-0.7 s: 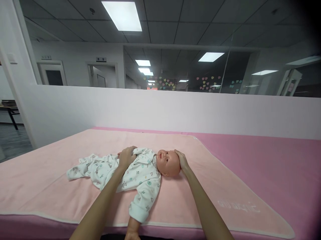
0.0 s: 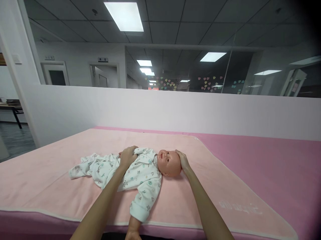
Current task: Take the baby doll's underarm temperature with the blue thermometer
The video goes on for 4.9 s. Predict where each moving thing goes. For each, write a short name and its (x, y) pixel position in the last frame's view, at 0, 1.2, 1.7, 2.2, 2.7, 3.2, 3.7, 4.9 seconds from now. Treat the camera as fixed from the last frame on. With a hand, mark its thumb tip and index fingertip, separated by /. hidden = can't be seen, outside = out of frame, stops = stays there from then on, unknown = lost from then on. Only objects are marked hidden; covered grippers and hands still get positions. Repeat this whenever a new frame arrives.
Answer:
right hand: (176, 150)/(174, 153) (176, 149)/(174, 147) (177, 150)/(176, 146) (176, 150)/(173, 148) (174, 151)/(172, 153) (176, 149)/(175, 145) (176, 150)/(173, 149) (175, 150)/(172, 150)

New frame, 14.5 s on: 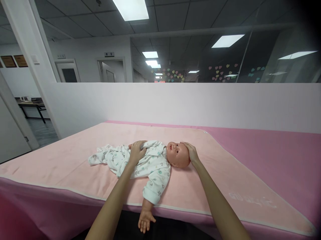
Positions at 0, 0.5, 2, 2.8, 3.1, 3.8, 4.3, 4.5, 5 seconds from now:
right hand: (184, 143)/(181, 144) (184, 144)/(180, 145) (185, 144)/(181, 144) (185, 143)/(181, 143) (185, 144)/(181, 144) (184, 144)/(181, 144) (185, 144)/(182, 144) (187, 144)/(183, 144) (156, 164)/(153, 164)

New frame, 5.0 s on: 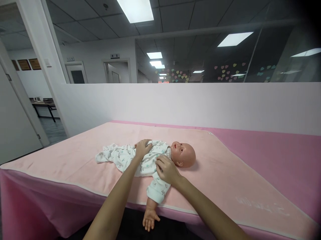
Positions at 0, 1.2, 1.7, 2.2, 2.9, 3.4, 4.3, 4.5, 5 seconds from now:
blue thermometer: hidden hidden (171, 134) (166, 139) (161, 142) (161, 143) (159, 148) (159, 149) (187, 167)
right hand: (161, 164)/(157, 164) (164, 144)/(160, 142) (184, 136)/(184, 133) (178, 136)/(183, 133) (173, 136)/(176, 132) (172, 136)/(175, 134) (169, 137)/(172, 135) (168, 137)/(171, 136) (196, 167)/(196, 166)

